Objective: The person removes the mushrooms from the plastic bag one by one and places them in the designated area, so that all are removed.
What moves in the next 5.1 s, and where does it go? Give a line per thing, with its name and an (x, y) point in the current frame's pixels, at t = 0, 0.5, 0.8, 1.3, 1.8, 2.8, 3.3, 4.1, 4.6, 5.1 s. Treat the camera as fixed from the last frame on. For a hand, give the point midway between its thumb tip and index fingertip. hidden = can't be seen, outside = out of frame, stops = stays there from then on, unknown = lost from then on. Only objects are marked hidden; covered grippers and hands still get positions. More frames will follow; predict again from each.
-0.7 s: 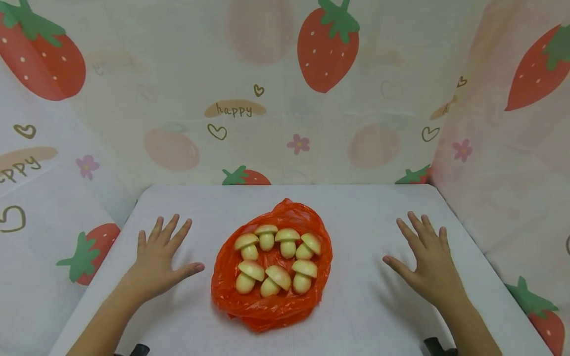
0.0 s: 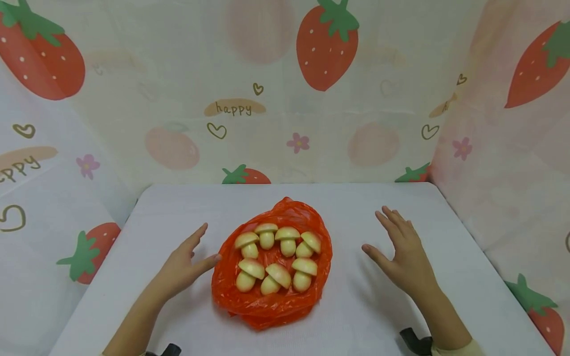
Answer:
cream toy mushroom: (248, 244) (248, 244) (248, 244) (248, 244) (248, 244) (248, 245) (247, 245) (247, 247) (246, 240) (250, 230)
left hand: (216, 235) (226, 241) (229, 245) (232, 249) (230, 252) stops
right hand: (361, 227) (333, 225) (319, 224) (290, 220) (262, 217) (249, 232) (246, 234) (245, 236) (245, 228) (253, 220)

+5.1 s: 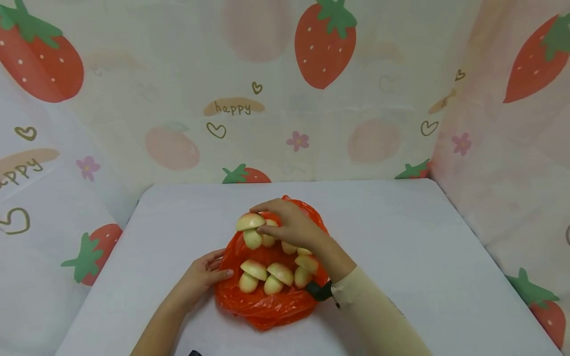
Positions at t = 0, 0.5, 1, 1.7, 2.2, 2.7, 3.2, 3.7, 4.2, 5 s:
cream toy mushroom: (251, 228) (282, 218) (317, 210) (347, 211) (352, 215) (354, 219) (352, 218) (350, 217) (349, 217) (345, 218)
right hand: (253, 219) (283, 209) (317, 204) (345, 203) (349, 206) (350, 210) (347, 207) stops

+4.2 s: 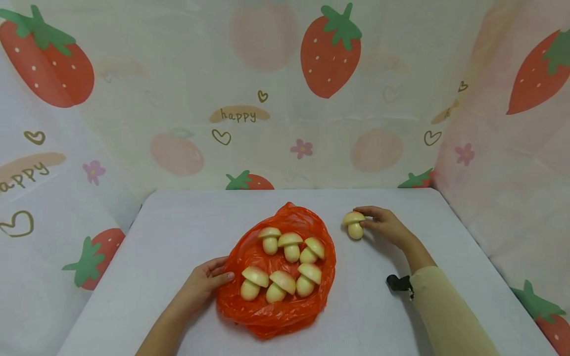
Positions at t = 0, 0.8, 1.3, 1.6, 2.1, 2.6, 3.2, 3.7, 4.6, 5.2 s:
right hand: (348, 213) (346, 214) (347, 205) (341, 199) (321, 196) (297, 199) (276, 212) (273, 224) (269, 228) (266, 230)

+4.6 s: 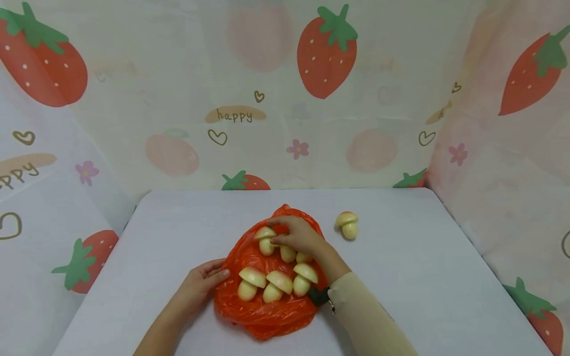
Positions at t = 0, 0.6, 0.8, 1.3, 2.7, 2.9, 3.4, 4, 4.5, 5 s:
cream toy mushroom: (265, 239) (264, 242) (263, 242) (262, 240) (301, 228) (310, 229) (328, 230) (345, 223) (363, 218) (373, 215)
right hand: (266, 229) (263, 230) (262, 230) (261, 229) (303, 221) (311, 221) (329, 222) (345, 216) (362, 210) (370, 208)

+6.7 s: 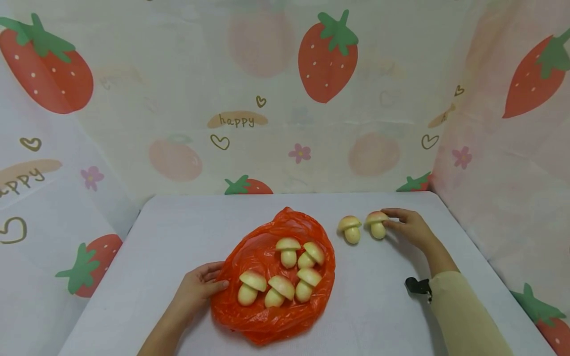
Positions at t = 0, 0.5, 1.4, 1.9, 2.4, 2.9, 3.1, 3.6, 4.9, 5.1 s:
right hand: (372, 213) (372, 213) (373, 208) (362, 203) (335, 197) (307, 202) (299, 205) (282, 220) (284, 238) (285, 238)

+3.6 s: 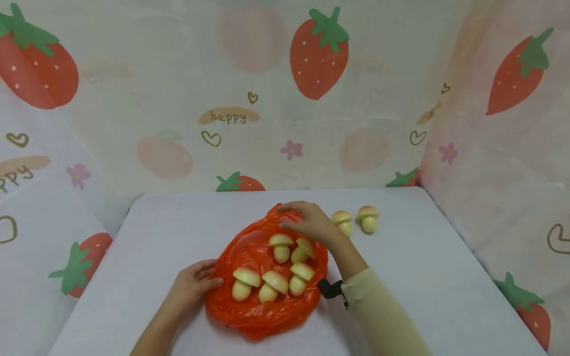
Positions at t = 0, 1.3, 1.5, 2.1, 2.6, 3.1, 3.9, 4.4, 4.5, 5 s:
cream toy mushroom: (281, 247) (281, 246) (281, 246) (278, 240) (278, 237) (290, 232) (315, 222) (341, 214) (347, 213) (373, 211)
right hand: (275, 216) (277, 235) (278, 234) (276, 229) (276, 227) (287, 222) (312, 214) (336, 206) (342, 205) (366, 202)

